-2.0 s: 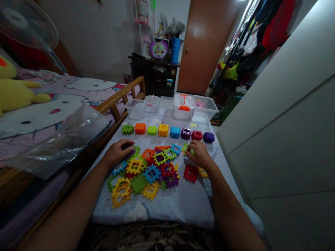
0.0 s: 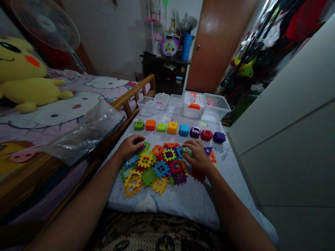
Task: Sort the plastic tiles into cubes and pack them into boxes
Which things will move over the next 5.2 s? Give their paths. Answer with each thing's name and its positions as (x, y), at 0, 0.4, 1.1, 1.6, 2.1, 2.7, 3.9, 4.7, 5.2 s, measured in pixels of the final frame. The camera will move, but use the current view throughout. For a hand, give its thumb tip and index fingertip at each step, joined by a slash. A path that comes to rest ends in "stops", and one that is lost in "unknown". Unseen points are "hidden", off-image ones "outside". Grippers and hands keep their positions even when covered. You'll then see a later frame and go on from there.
lime tile with white window: (187, 151) (187, 151) (187, 151) (188, 150) (187, 149) (178, 152) (179, 153) (162, 126) (163, 126)
lime square frame tile: (169, 154) (168, 154) (189, 142) (188, 148) (187, 148) (178, 151) (179, 151) (162, 124) (163, 124)
left hand: (146, 143)/(145, 140) (146, 143)/(145, 140) (146, 143)/(145, 140) (146, 143)/(145, 140) (146, 140)/(145, 136) (175, 158)/(179, 146) (177, 158)/(180, 147) (161, 130)/(162, 122) (160, 131)/(162, 124)
right hand: (182, 153)/(181, 147) (174, 161)/(168, 150) (190, 148)/(190, 141) (189, 155)/(190, 146) (188, 154)/(188, 145) (182, 158)/(180, 144) (181, 157)/(180, 146) (188, 151)/(186, 144) (189, 150)/(187, 144)

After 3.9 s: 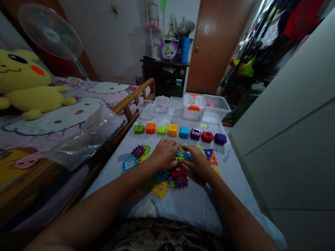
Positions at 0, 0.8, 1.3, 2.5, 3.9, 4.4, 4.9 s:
lime tile with white window: (180, 155) (163, 128) stops
lime square frame tile: (180, 154) (163, 127) stops
light blue square tile: (187, 155) (187, 155) (187, 155) (180, 158) (184, 156) stops
dark indigo square tile: (172, 157) (172, 157) (172, 157) (172, 156) (183, 154) stops
red tile with white window: hidden (178, 169) (178, 169) (178, 169) (178, 169) (180, 167) (189, 147)
left hand: (178, 161)/(180, 149) (161, 133)/(162, 125) (161, 134)/(163, 127) (137, 149)/(141, 145) (143, 144)/(143, 141) stops
right hand: (181, 160)/(180, 148) (189, 153)/(187, 147) (190, 153)/(188, 147) (178, 161)/(174, 158) (189, 156)/(187, 154) (182, 164)/(180, 166) (192, 146)/(192, 148)

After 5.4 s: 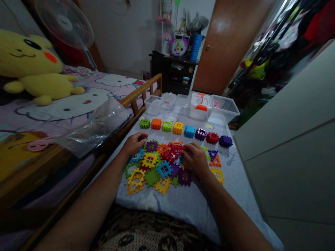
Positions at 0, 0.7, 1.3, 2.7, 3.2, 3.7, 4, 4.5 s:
red tile with white window: (178, 151) (175, 149) (173, 152) (177, 147) (186, 149) (181, 144) (177, 146) (177, 146)
right hand: (184, 151)/(182, 150) (176, 155)/(175, 144) (177, 160)/(167, 149) (184, 148)/(182, 148) (183, 152)/(184, 144) (179, 150)/(181, 140) (176, 152)/(177, 141) (181, 152)/(177, 139)

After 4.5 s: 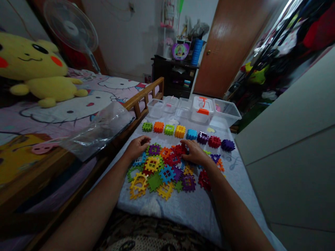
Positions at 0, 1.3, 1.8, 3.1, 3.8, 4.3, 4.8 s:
dark indigo square tile: (191, 159) (191, 159) (191, 159) (192, 156) (209, 150) (231, 144) (229, 143)
red tile with white window: (180, 149) (215, 139) stops
left hand: (150, 143)/(151, 141) (151, 143)/(151, 141) (151, 143)/(151, 141) (158, 153)/(159, 147) (153, 142)/(152, 140) stops
right hand: (183, 155)/(179, 143) (217, 144)/(216, 133) (209, 156)/(205, 148) (194, 161)/(194, 149) (207, 154)/(208, 143) (232, 147)/(235, 137) (230, 147)/(233, 136)

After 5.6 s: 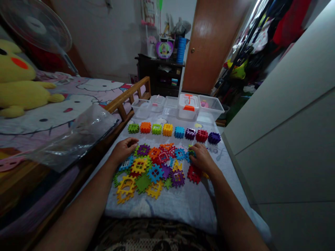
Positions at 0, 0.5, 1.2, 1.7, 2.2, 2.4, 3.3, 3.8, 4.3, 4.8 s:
light blue square tile: (192, 157) (192, 157) (192, 157) (192, 157) hidden hidden (192, 158) (191, 156) (180, 131) (179, 131)
light blue square tile: (180, 153) (179, 153) (192, 152) (193, 153) (192, 156) (192, 155) (192, 157) (191, 155) (180, 129) (179, 129)
right hand: (191, 155)/(187, 151) (183, 156)/(178, 153) (193, 150)/(191, 146) (192, 159)/(192, 147) (192, 162)/(190, 150) (192, 161)/(190, 149) (192, 163)/(190, 152) (192, 160)/(190, 150) (181, 133)/(182, 124) (179, 134)/(179, 126)

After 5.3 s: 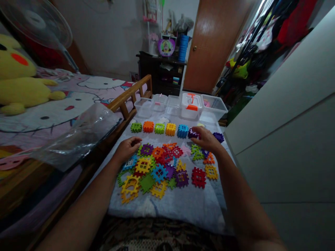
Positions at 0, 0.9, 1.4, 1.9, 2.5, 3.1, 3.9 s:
red square frame tile: (198, 177) (198, 177) (198, 177) (198, 174) (191, 156) (183, 153) (183, 151)
right hand: (192, 139)/(189, 131) (187, 151)/(184, 152) (192, 151)/(190, 148) (197, 182)/(193, 170) (193, 156)/(191, 159) (183, 158)/(183, 147) (184, 156)/(182, 145)

